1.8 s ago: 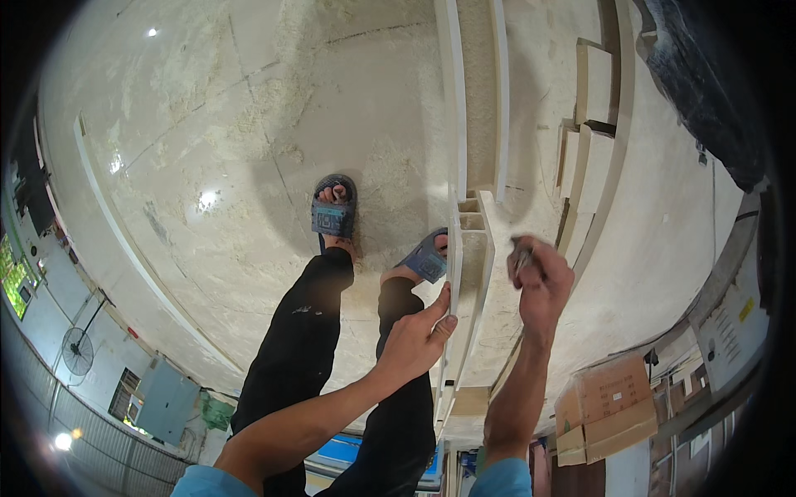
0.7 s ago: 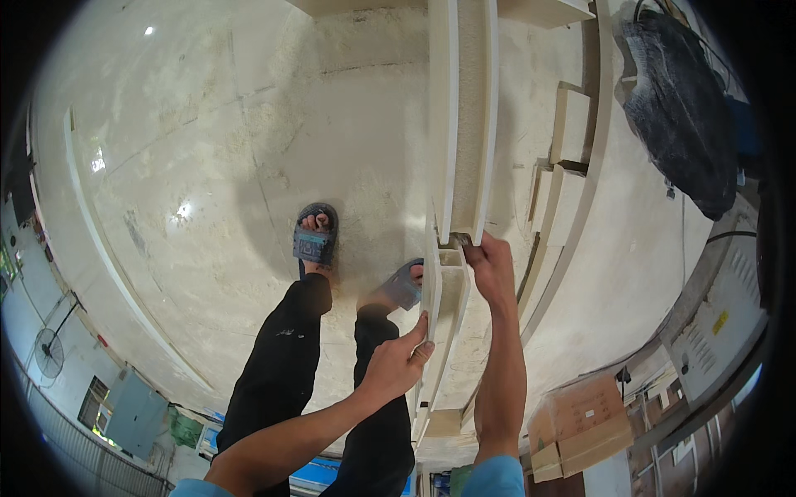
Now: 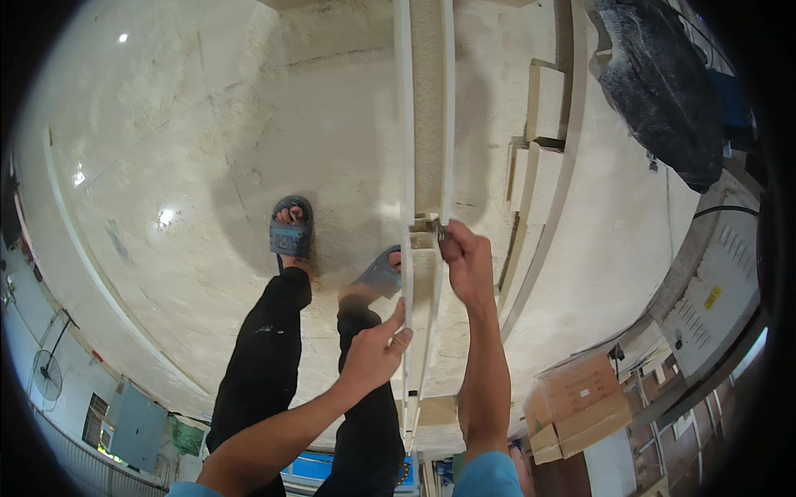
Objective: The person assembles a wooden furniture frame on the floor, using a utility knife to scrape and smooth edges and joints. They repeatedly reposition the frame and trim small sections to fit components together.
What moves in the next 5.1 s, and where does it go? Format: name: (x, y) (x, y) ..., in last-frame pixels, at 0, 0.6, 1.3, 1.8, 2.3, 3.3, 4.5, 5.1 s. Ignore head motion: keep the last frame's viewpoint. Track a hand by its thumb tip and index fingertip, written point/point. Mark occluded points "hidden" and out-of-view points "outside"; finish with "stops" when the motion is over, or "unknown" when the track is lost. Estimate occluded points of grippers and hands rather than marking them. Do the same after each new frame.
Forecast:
utility knife blade: (440, 232) (440, 229) (360, 347) (404, 210) (416, 203) (416, 225) (416, 218) (414, 206)
long notched wooden frame board: (424, 236) (424, 235) (397, 231) (434, 223) stops
left hand: (409, 333)/(402, 301) (410, 332)/(403, 299) (358, 344)/(372, 339) (402, 230)/(398, 223) (412, 216)/(409, 208) (408, 244)/(408, 236) (415, 236)/(413, 228) (409, 219)/(405, 211)
right hand: (446, 252)/(433, 228) (447, 242)/(434, 223) (345, 352)/(341, 331) (462, 284)/(465, 271) (462, 285)/(469, 272) (458, 285)/(464, 274) (457, 290)/(469, 275) (456, 286)/(469, 270)

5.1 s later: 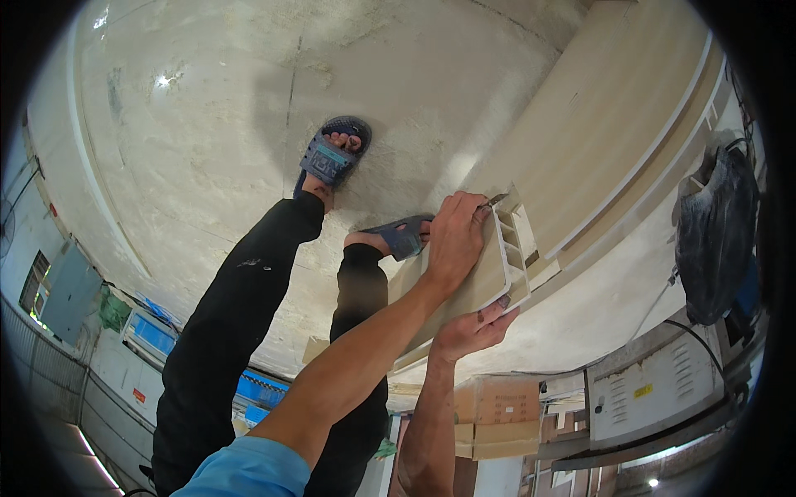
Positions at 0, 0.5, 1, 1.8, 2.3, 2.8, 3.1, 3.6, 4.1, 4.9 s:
utility knife blade: (493, 201) (514, 307) (485, 266) (498, 212) (497, 219) (495, 241) (503, 282) (513, 351) (471, 205) (363, 413)
long notched wooden frame board: (514, 236) (515, 232) (513, 232) (513, 237) (514, 236) (513, 238) (512, 237) (513, 241) (512, 240) (525, 311)
left hand: (482, 210)/(482, 201) (499, 294)/(505, 284) (470, 272)/(475, 266) (477, 229)/(487, 218) (482, 241)/(489, 226) (487, 260)/(493, 248) (481, 315)/(491, 313) (480, 320)/(491, 311) (501, 213)/(485, 218) (381, 408)/(404, 367)
right hand: (505, 301)/(512, 285) (501, 306)/(512, 295) (509, 299)/(507, 285) (504, 299)/(510, 285) (505, 300)/(505, 284) (502, 297)/(504, 285) (497, 301)/(494, 286) (498, 294)/(493, 282) (527, 257)/(508, 230) (401, 426)/(400, 394)

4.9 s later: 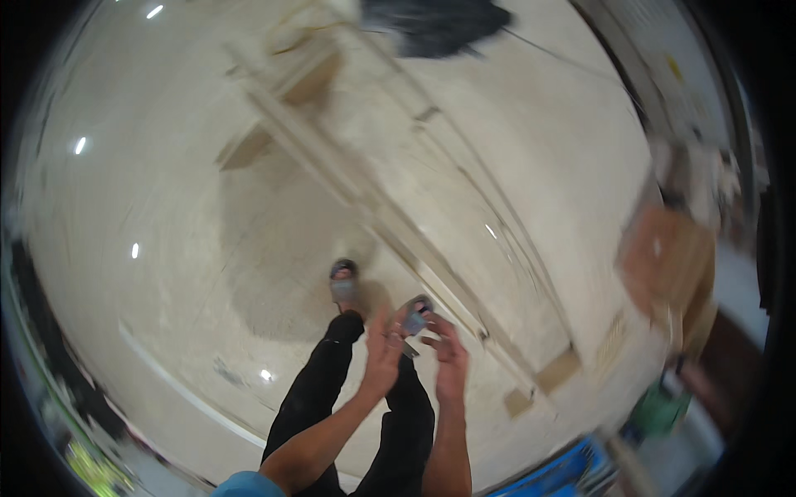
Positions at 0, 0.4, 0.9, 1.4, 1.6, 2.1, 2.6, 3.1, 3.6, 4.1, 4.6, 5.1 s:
utility knife blade: (405, 347) (454, 363) (441, 304) (451, 296) (452, 296) (457, 306) (470, 311) (471, 307) (463, 322) (468, 303) (469, 301) (469, 309)
long notched wooden frame board: (379, 221) (379, 221) (438, 281) (457, 277) (461, 279) (460, 272) (462, 268) (459, 265) (457, 263) (458, 258) stops
left hand: (399, 330)/(392, 302) (442, 353)/(455, 332) (446, 311)/(467, 305) (460, 312)/(481, 306) (462, 315)/(483, 308) (480, 311)/(481, 302) (480, 309)/(479, 298) (484, 304)/(488, 298) (484, 302)/(494, 298) stops
right hand: (437, 334)/(421, 320) (448, 369)/(444, 365) (437, 308)/(441, 301) (440, 293)/(457, 297) (444, 295)/(457, 297) (455, 307)/(456, 300) (456, 306)/(471, 306) (458, 310)/(470, 311) (458, 319)/(468, 321) (450, 305)/(468, 308) (455, 316)/(472, 315) (456, 313)/(470, 309)

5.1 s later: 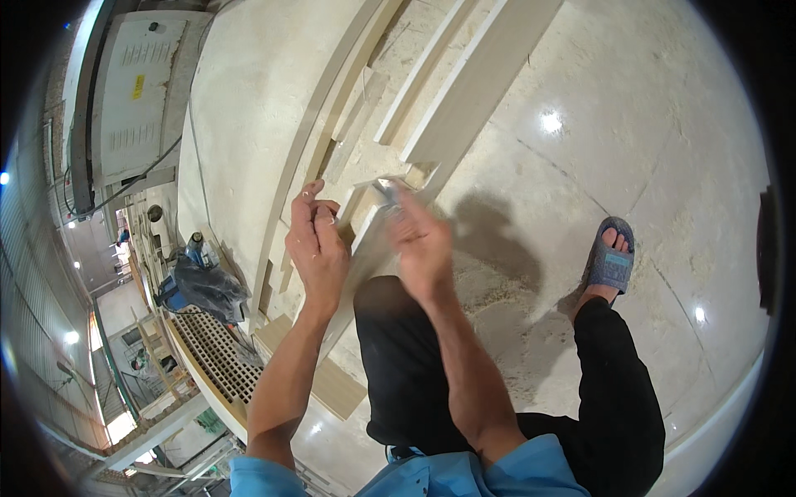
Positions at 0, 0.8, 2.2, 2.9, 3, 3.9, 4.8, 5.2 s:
utility knife blade: (387, 195) (421, 187) (420, 170) (443, 190) (436, 144) (435, 173) (419, 179) (408, 173)
long notched wooden frame board: (405, 180) (405, 180) (397, 180) (403, 172) (403, 171) (386, 174) (386, 179) (375, 185)
left hand: (317, 207)/(317, 183) (322, 206)/(321, 184) (362, 211)/(360, 206) (359, 218)/(364, 216) (367, 220)/(369, 219) (404, 213)/(390, 227) (393, 213)/(382, 228) (377, 214)/(369, 230)
right hand: (401, 221)/(392, 190) (420, 198)/(417, 175) (433, 179)/(426, 172) (431, 198)/(423, 200) (432, 157)/(426, 148) (440, 173)/(440, 170) (425, 172)/(421, 173) (405, 172)/(405, 167)

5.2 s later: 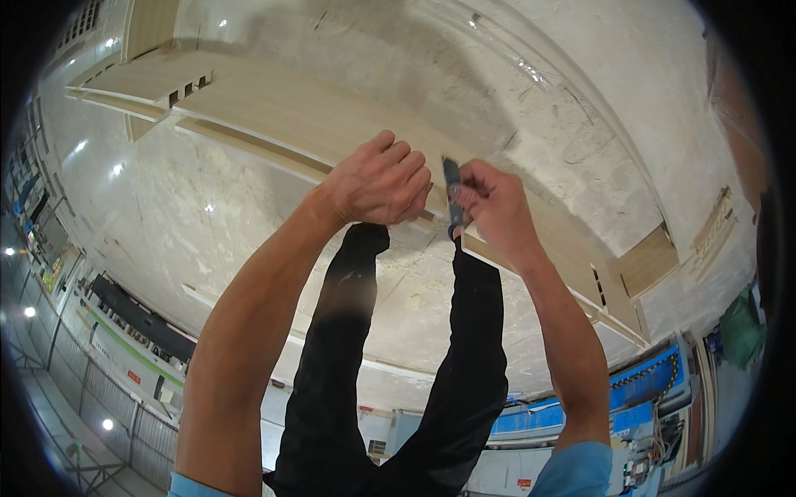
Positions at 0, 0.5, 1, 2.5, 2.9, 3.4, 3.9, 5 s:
utility knife blade: (453, 186) (446, 184) (447, 162) (433, 250) (503, 184) (482, 172) hidden (476, 172)
long notched wooden frame board: (445, 186) (444, 186) (447, 188) (460, 196) (456, 193) (451, 201) stops
left hand: (416, 183)/(400, 184) (415, 184)/(399, 184) (412, 181)/(396, 183) (411, 179)/(395, 180) (427, 174)/(407, 178) (433, 166)/(413, 177) stops
right hand: (454, 186)/(458, 180) (452, 192)/(452, 186) (450, 169)/(453, 166) (451, 225)/(453, 223) (515, 193)/(503, 178) (492, 175)/(483, 169) (501, 215)/(492, 212) (484, 177)/(467, 168)

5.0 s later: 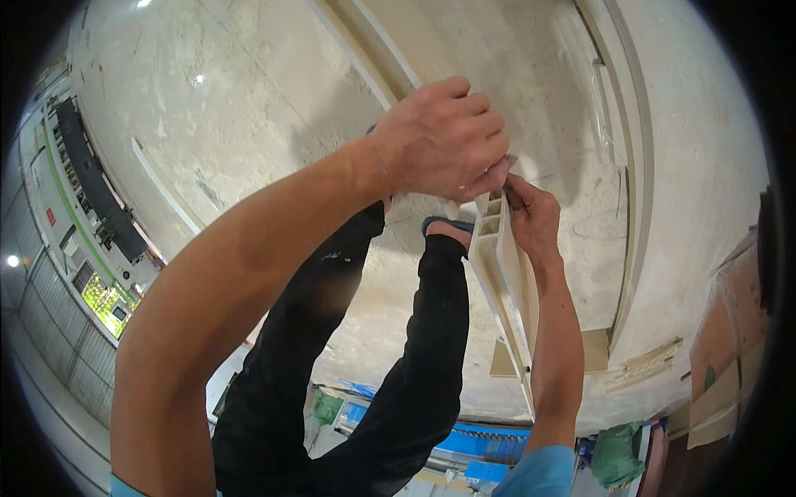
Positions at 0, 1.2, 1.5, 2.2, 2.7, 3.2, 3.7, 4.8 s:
utility knife blade: (505, 186) (511, 197) (517, 205) (531, 226) (534, 261) (541, 245) (521, 202) (516, 346)
right hand: (509, 196)/(499, 177) (514, 207)/(503, 187) (518, 272)/(500, 254) (532, 236)/(520, 214) (528, 267)/(512, 247) (527, 258)/(517, 236) (522, 202)/(510, 188) (511, 347)/(504, 332)

